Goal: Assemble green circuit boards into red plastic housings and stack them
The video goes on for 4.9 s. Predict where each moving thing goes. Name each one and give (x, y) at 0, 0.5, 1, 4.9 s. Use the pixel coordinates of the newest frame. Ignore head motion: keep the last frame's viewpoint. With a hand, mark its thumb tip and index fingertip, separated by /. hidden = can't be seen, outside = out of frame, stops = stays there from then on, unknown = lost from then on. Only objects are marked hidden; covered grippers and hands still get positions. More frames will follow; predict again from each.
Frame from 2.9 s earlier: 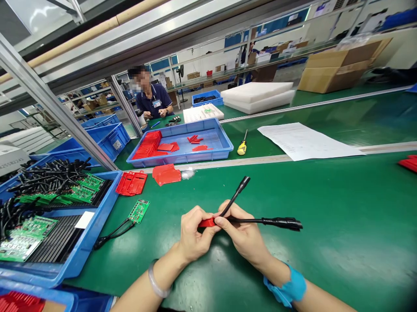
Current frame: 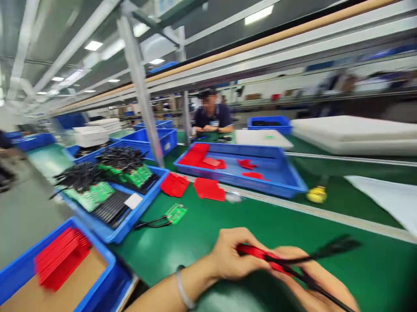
left hand: (286, 272)/(271, 258) (272, 268)/(266, 260) (282, 274)/(277, 264) unknown
right hand: (276, 273)/(277, 261) (278, 272)/(277, 273) (284, 267)/(279, 265) unknown

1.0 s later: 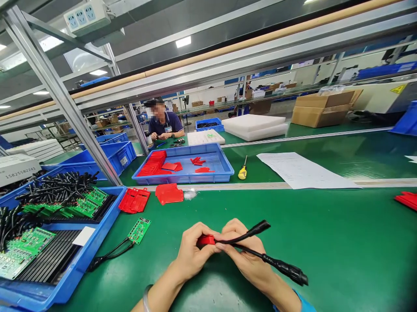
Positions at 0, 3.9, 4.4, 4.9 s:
red housing with green circuit board and black cables: (208, 241) hidden hidden (197, 233)

